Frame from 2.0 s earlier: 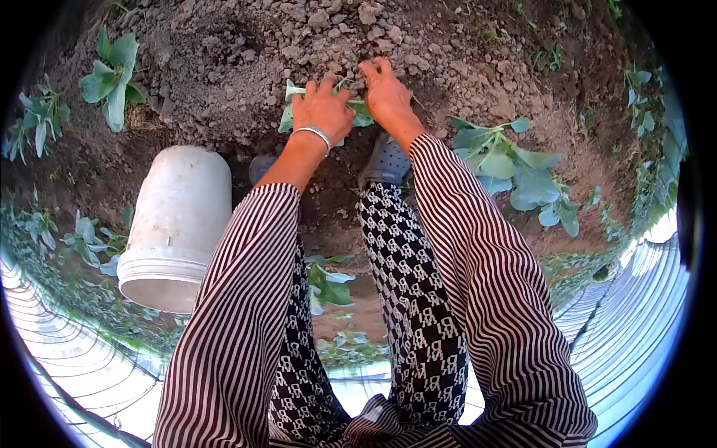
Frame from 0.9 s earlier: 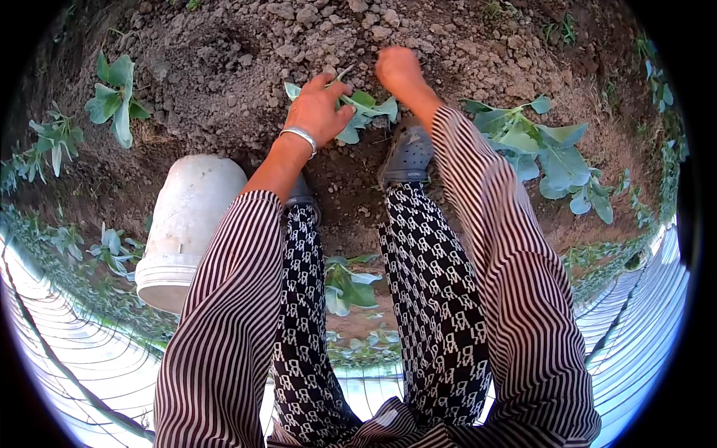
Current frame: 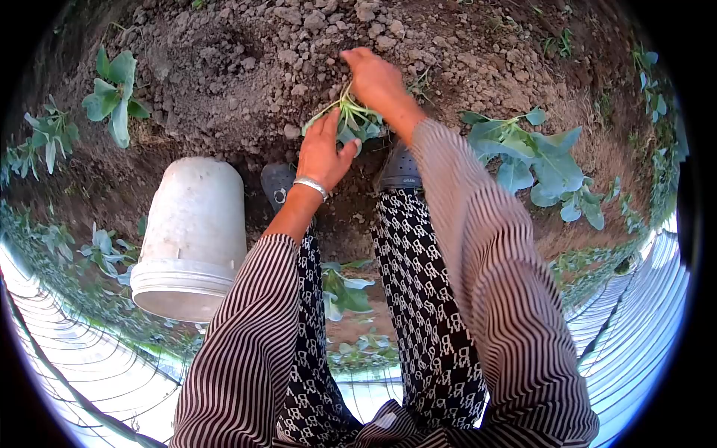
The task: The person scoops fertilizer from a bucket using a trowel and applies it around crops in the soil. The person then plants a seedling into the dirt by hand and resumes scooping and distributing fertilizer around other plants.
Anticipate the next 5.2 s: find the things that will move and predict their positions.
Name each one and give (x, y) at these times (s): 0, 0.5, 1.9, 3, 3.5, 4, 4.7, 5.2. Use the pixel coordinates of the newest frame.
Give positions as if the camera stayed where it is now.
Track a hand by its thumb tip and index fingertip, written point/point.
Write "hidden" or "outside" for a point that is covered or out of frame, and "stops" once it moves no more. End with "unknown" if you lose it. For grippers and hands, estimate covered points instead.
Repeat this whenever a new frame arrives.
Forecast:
small leafy seedling with root ball: (348, 113) (354, 114) (357, 111) (358, 108) (360, 112) (359, 115) (363, 116) (374, 105)
left hand: (354, 142)/(335, 111) (364, 108)/(342, 86) (363, 113)/(344, 95) (359, 107)/(340, 97) (355, 110)/(341, 99) (357, 114)/(342, 104) (372, 124)/(347, 104) (393, 111)/(369, 102)
right hand: (354, 76)/(345, 59) (376, 72)/(370, 58) (374, 77)/(355, 62) (366, 83)/(373, 86) (375, 71)/(368, 63) (379, 76)/(370, 66) (381, 82)/(373, 66) (378, 80)/(375, 62)

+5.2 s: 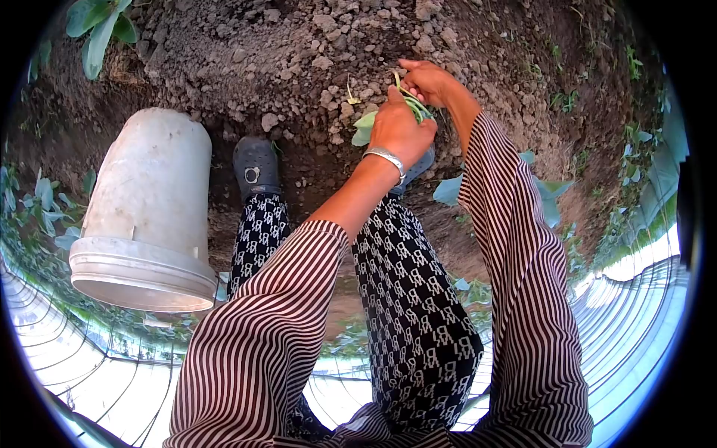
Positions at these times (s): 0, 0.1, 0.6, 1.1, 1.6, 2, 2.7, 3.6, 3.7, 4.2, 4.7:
small leafy seedling with root ball: (408, 106) (410, 105) (397, 116) (386, 140) (365, 142) (378, 142) (374, 148) (398, 195) (406, 212) (470, 280) (489, 280)
left hand: (428, 119)/(401, 101) (429, 118)/(402, 96) (399, 125)/(381, 101) (365, 141)/(356, 116) (376, 118)/(382, 67) (370, 126)/(382, 75) (360, 144)/(384, 117) (345, 141)/(337, 125) (345, 154)/(339, 143) (389, 118)/(437, 126) (431, 120)/(465, 124)
right hand: (406, 81)/(403, 61) (405, 80)/(402, 61) (404, 83)/(403, 63) (409, 105)/(402, 75) (398, 131)/(394, 93) (421, 137)/(420, 103) (410, 115)/(406, 101) (480, 121)/(455, 99) (484, 148)/(460, 116) (533, 208)/(521, 149) (562, 203)/(539, 137)

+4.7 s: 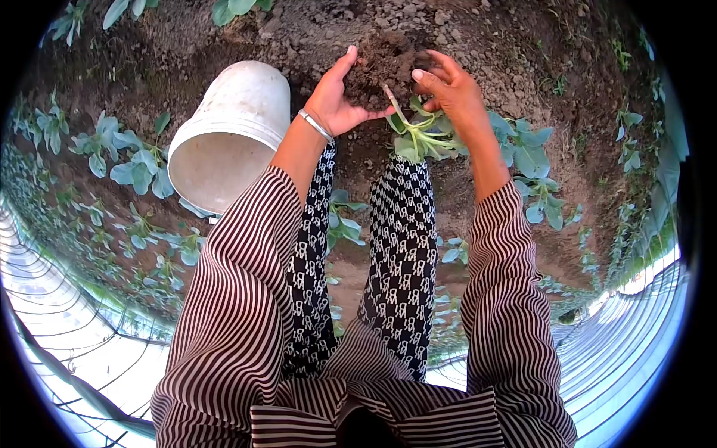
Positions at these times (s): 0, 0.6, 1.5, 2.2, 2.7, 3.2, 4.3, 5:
small leafy seedling with root ball: (403, 115) (402, 103) (417, 101) (423, 117) (422, 127) (380, 104) (400, 104) (388, 76)
left hand: (354, 48)/(384, 56) (366, 49)/(384, 53) (385, 55)/(395, 56) (388, 69)/(398, 64) (389, 89)/(396, 77) (445, 147)/(430, 95) (408, 124)/(407, 81) (402, 49)/(397, 54)
right hand: (417, 72)/(425, 60) (411, 85)/(413, 73) (434, 87)/(438, 81) (435, 81)/(440, 76) (454, 73)/(456, 76) (463, 85)/(428, 78) (443, 88)/(427, 73) (432, 63)/(429, 65)

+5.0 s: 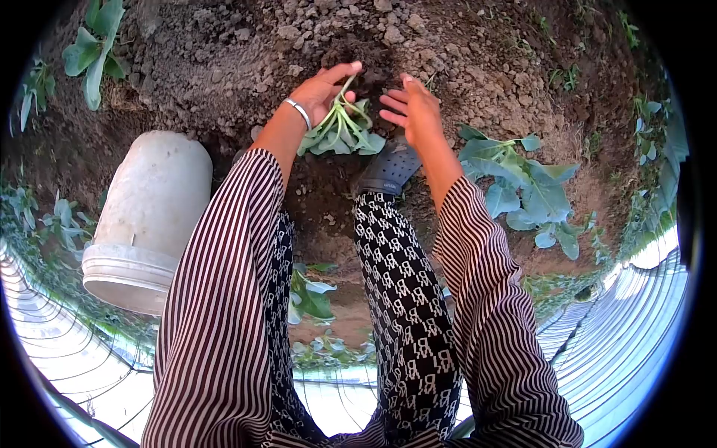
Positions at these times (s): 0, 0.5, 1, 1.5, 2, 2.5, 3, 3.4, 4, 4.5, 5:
small leafy seedling with root ball: (342, 112) (323, 134) (288, 130) (331, 110) (327, 108) (314, 100) (345, 107) (349, 114) (330, 111) stops
left hand: (357, 62)/(350, 72) (341, 95)/(329, 92) (292, 77)/(290, 93) (357, 61)/(353, 68) (353, 71)/(331, 46) (359, 83)/(368, 59) (350, 107)/(324, 73) (344, 111)/(345, 109) (305, 79)/(310, 73) (255, 257)/(237, 221) (198, 405)/(190, 381)
right hand: (409, 77)/(401, 79) (389, 68)/(390, 46) (343, 69)/(353, 64) (346, 114)/(355, 97) (347, 144)/(348, 155) (388, 104)/(367, 114) (412, 43)/(429, 31) (306, 27)/(302, 3) (382, 59)/(360, 38) (482, 115)/(488, 115) (560, 284)/(557, 271)

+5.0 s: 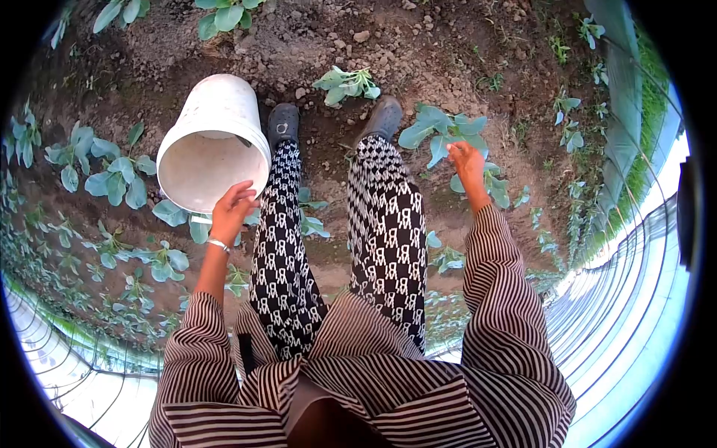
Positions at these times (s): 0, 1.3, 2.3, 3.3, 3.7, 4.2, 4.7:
white plastic bucket: (214, 146) (215, 146) (241, 122) (277, 148) (239, 124) (232, 129) (208, 135)
metal scoop trowel with dark handle: (216, 134) (216, 134) (233, 116) (284, 164) (276, 151) (311, 64) (349, 65)
left hand: (250, 198)/(250, 183) (189, 198)/(185, 197) (220, 179)/(216, 179) (233, 207)/(224, 199) (209, 186)/(202, 184) (210, 189)/(205, 184) (184, 204)/(183, 200)
right hand: (451, 149)/(451, 148) (413, 178)/(418, 162) (273, 157)/(273, 150) (303, 175)/(310, 172) (317, 172)/(325, 167) (333, 90)/(336, 98) (363, 95)/(360, 104)

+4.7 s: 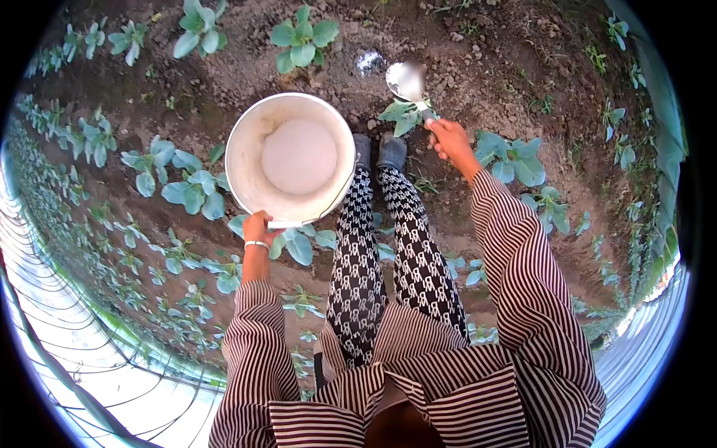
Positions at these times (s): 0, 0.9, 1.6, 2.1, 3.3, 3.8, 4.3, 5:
white plastic bucket: (290, 159) (158, 199) (139, 152) (130, 167) (71, 119) (68, 89) (68, 105) (55, 111)
metal scoop trowel with dark handle: (416, 96) (432, 69) (470, 33) (261, 48) (188, 60) (202, 155) (101, 95) (114, 91)
left hand: (267, 216)/(266, 213) (157, 253)/(164, 248) (133, 215)/(138, 212) (119, 232)/(123, 228) (61, 162)/(63, 162) (52, 128)/(53, 127) (44, 129)/(48, 125) (40, 125)/(44, 122)
right hand: (429, 123)/(427, 131) (435, 106)/(419, 121) (484, 53)/(459, 73) (227, 64)/(228, 82) (108, 105)/(119, 109) (135, 199)/(146, 191) (67, 128)/(73, 137) (81, 116)/(89, 122)

